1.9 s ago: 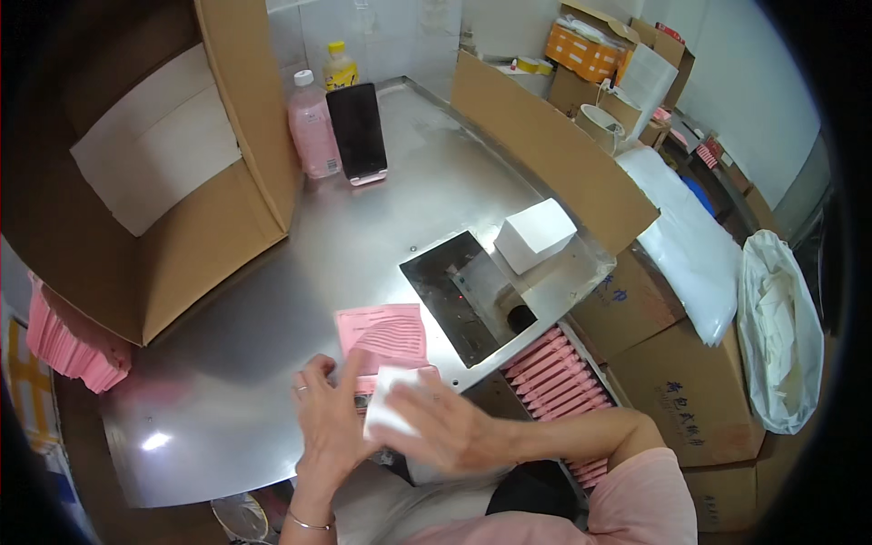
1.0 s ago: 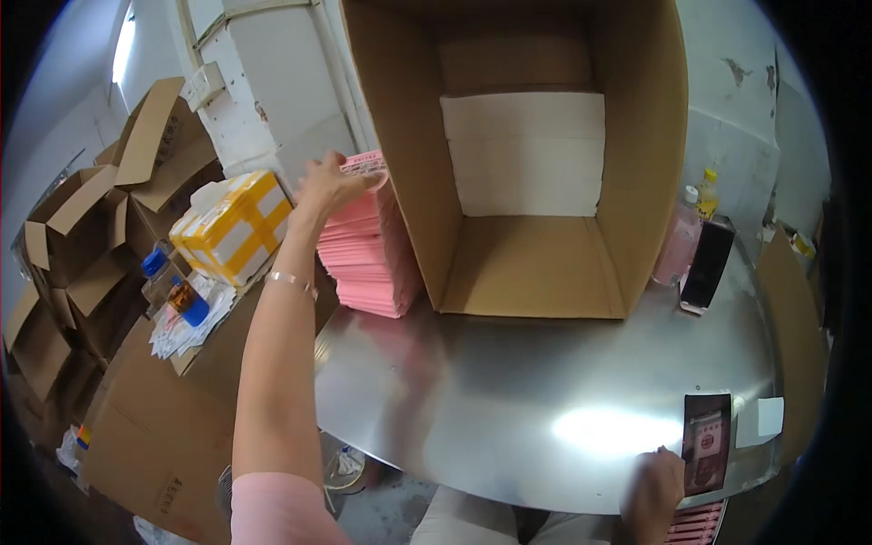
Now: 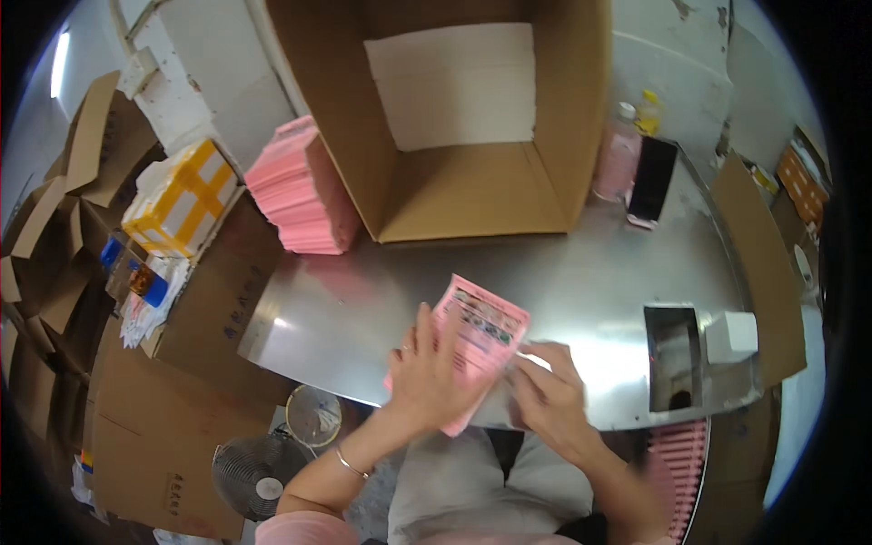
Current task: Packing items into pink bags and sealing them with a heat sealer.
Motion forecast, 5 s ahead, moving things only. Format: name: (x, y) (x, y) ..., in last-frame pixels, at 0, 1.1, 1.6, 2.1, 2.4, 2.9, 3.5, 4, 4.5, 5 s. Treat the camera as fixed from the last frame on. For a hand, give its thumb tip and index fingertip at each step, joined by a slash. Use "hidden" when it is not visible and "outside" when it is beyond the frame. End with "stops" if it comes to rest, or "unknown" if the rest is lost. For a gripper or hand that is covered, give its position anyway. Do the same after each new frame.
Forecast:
stack of pink printed bags: (466, 347) (474, 331) (467, 335) (467, 335) (441, 321) (426, 322) (465, 327) stops
pink printed bag: hidden hidden hidden hidden hidden hidden (592, 358) (579, 357) (603, 366) (677, 362)
folded white tissue bundle: hidden hidden hidden hidden hidden hidden hidden (735, 334) (602, 388) hidden
left hand: (483, 380)/(453, 310) (443, 317)/(417, 285) (379, 453)/(376, 443) (349, 396)/(341, 385) (501, 359)/(485, 322) (413, 311)/(406, 305) (602, 414)/(610, 346) (589, 385)/(589, 347) (583, 413)/(616, 358) (431, 347)/(433, 338)
right hand: (519, 377)/(516, 359) (443, 462)/(447, 456) (384, 451)/(379, 446) (555, 472)/(551, 462) (654, 400)/(657, 390) (725, 345)/(729, 344) (589, 371)/(599, 343) (722, 345)/(726, 348) (595, 412)/(595, 397) (694, 348)/(701, 345)

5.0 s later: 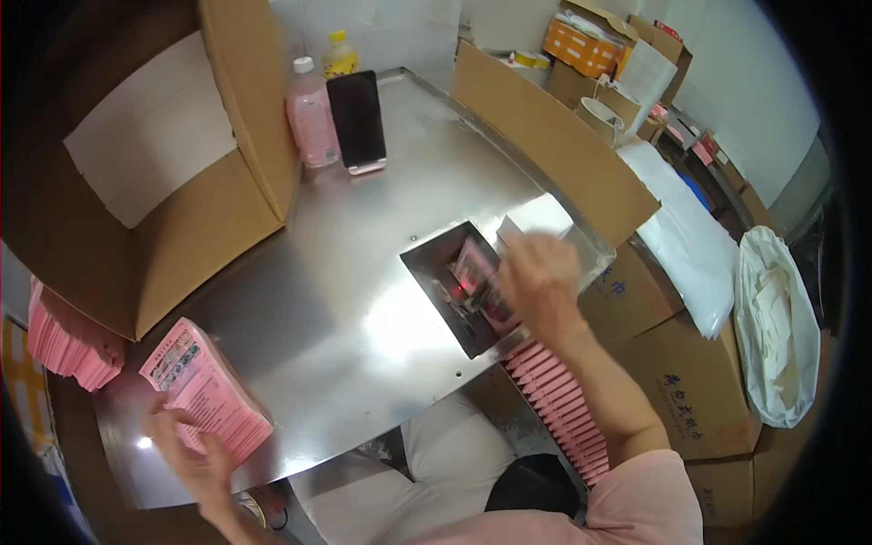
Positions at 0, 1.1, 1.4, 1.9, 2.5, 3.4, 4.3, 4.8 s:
pink printed bag: hidden (384, 356) (415, 357) (370, 348) (404, 354) (404, 344) (499, 288) hidden
folded white tissue bundle: hidden (541, 211) (538, 209) (370, 329) hidden hidden hidden hidden
folded white tissue bundle: hidden hidden hidden hidden (543, 212) (410, 392) hidden hidden
left hand: (216, 420)/(210, 412) (394, 379)/(382, 380) (411, 388)/(402, 375) (390, 379)/(358, 333) (413, 381)/(390, 352) (401, 397)/(383, 344) (232, 543)/(163, 490) (199, 478)/(139, 438)
right hand: (495, 258)/(503, 250) (532, 234)/(531, 221) (524, 246)/(520, 221) (413, 363)/(396, 341) (540, 233)/(538, 216) (418, 394)/(406, 382) (539, 241)/(534, 228) (526, 239)/(535, 224)

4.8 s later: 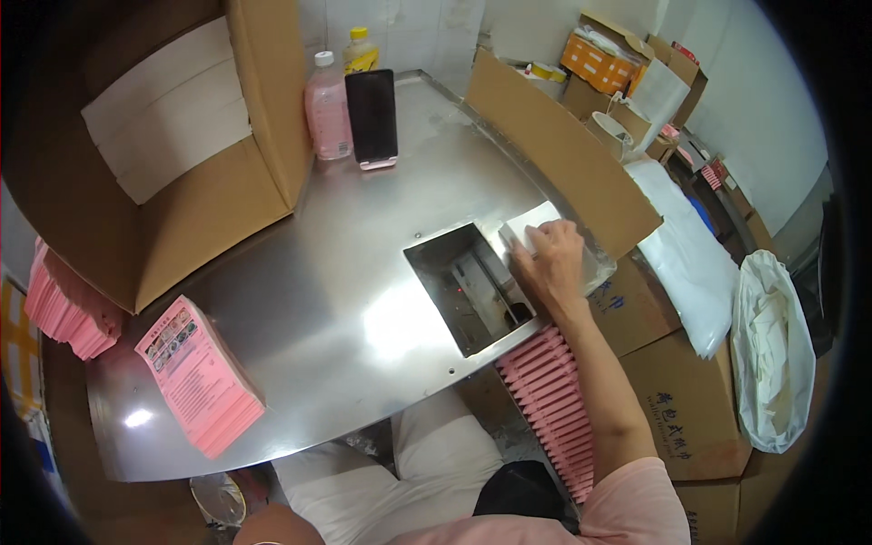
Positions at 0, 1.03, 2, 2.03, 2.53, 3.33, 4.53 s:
pink printed bag: hidden (399, 347) (373, 327) (372, 327) (378, 330) (413, 299) hidden
folded white tissue bundle: (531, 225) (489, 238) hidden hidden hidden hidden hidden
left hand: (178, 456)/(122, 410) (381, 387)/(379, 360) (401, 373)/(353, 337) (401, 374)/(354, 337) (399, 361)/(365, 334) (382, 384)/(370, 327) (184, 378)/(180, 367)
right hand: (520, 244)/(529, 229) (493, 273)/(484, 249) (516, 243)/(522, 237) (515, 243)/(521, 237) (520, 239)/(523, 236) (415, 298)/(411, 286) (523, 257)/(519, 236)

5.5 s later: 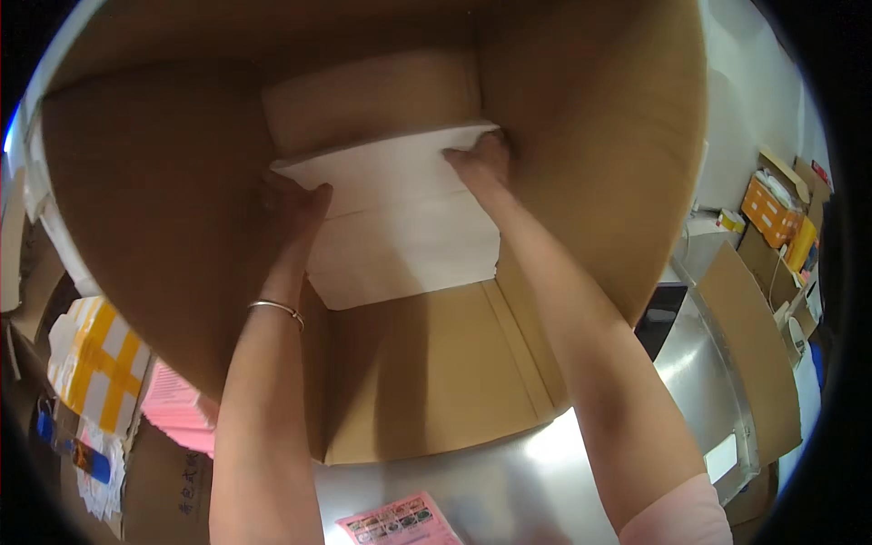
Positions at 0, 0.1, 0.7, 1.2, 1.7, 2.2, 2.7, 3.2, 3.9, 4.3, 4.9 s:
long block of white tissues: (391, 172) (387, 173) (392, 168) (395, 185) outside (657, 481) (633, 494) (623, 503) hidden hidden hidden
small pile of white tissues: (721, 458) (721, 458) (721, 458) (721, 458) (721, 458) (721, 458) (721, 458) (721, 458) (721, 458) (721, 458) (750, 383)
white tissue stack: hidden hidden hidden hidden hidden hidden hidden (644, 409) (698, 386) stops
white tissue stack: hidden hidden hidden hidden hidden hidden hidden hidden (598, 421) (664, 392) (672, 386)
white tissue stack: hidden hidden hidden hidden hidden hidden hidden hidden (522, 451) (557, 463) (638, 386)
left hand: (322, 192)/(265, 173) (332, 189)/(274, 170) (337, 186)/(298, 152) (319, 231)/(259, 184) (453, 544)/(390, 518) (523, 457)/(482, 412) (488, 467)/(417, 418) (502, 463)/(452, 412) (546, 460)/(476, 402) (570, 468)/(544, 417) (638, 381)/(626, 377)
right hand: (444, 163)/(482, 147) (447, 165)/(490, 143) (439, 169)/(479, 118) (474, 198)/(525, 148) (609, 454)/(669, 372) (643, 452)/(668, 411) (705, 421)/(723, 394) (630, 444)/(657, 414) (594, 456)/(620, 418) (668, 466)/(692, 440) (744, 399)/(743, 399)

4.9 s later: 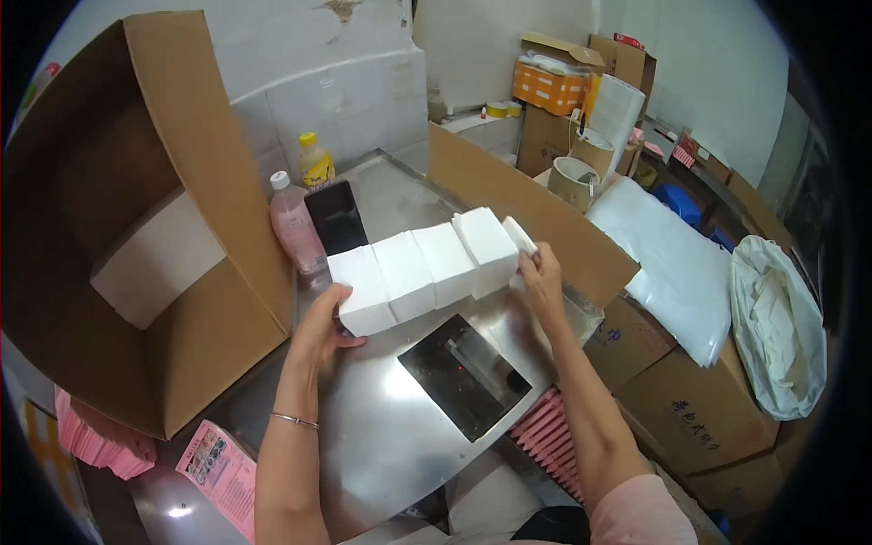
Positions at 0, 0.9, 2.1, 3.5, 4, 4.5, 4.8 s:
pink printed bag: hidden hidden (365, 442) (399, 431) (423, 434) (428, 385) (473, 374)
small pile of white tissues: (520, 238) (539, 281) (523, 283) (526, 282) hidden hidden hidden
white tissue stack: (486, 248) (520, 325) stops
white tissue stack: (444, 263) (493, 272) stops
white tissue stack: (405, 275) (465, 241) stops
white tissue stack: (361, 289) (437, 217) stops
left hand: (348, 285)/(357, 285) (369, 420)/(372, 384) (379, 460)/(371, 456) (424, 456)/(386, 436) (419, 457)/(405, 439) (384, 478)/(373, 440) (252, 507)/(242, 497)
right hand: (526, 256)/(527, 256) (544, 308)/(529, 286) (518, 295)/(516, 282) (516, 297)/(518, 291) (507, 331)/(496, 305) (424, 387)/(420, 375) (494, 332)/(493, 317)

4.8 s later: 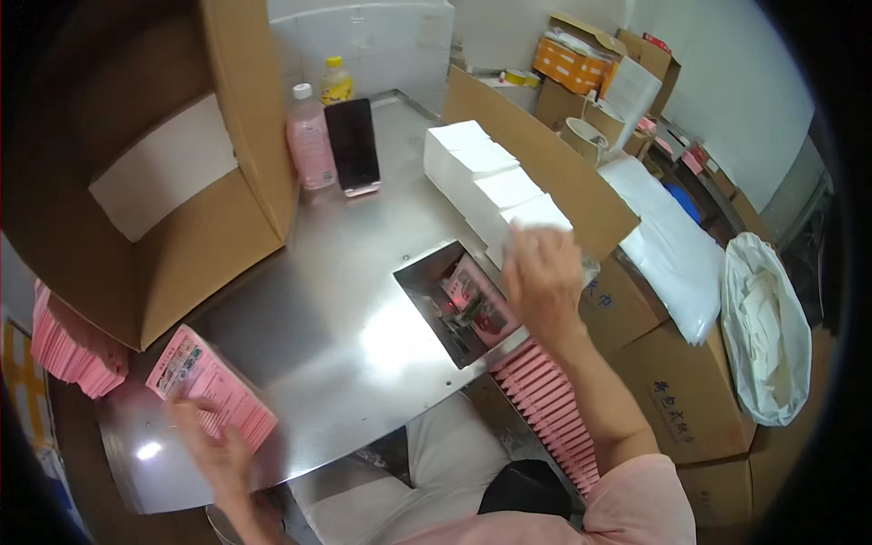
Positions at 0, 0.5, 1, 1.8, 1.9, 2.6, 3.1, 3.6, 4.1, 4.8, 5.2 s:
pink printed bag: hidden (394, 361) (376, 362) (398, 354) (398, 357) (489, 304) (489, 304) hidden hidden hidden hidden
pink printed bag: hidden hidden hidden hidden hidden hidden (407, 355) (380, 344) (388, 353) (422, 315) (488, 305)
folded white tissue bundle: hidden hidden hidden (402, 387) (400, 364) hidden hidden hidden hidden hidden hidden
folded white tissue bundle: hidden hidden hidden hidden hidden (549, 226) (404, 401) (367, 347) hidden hidden hidden
left hand: (225, 417)/(216, 404) (379, 397)/(380, 372) (401, 388)/(371, 347) (388, 399)/(370, 349) (397, 397)/(378, 346) (202, 415)/(195, 400) (412, 408)/(391, 353) (398, 379)/(367, 348) (405, 374)/(375, 350) (388, 399)/(366, 344) (208, 413)/(193, 390)
right hand: (505, 258)/(506, 243) (514, 253)/(517, 231) (433, 347)/(421, 328) (410, 414)/(393, 389) (404, 397)/(389, 371) (532, 244)/(537, 233) (429, 396)/(410, 377) (518, 255)/(527, 233) (538, 245)/(537, 241) (417, 323)/(420, 314) (524, 253)/(532, 240)

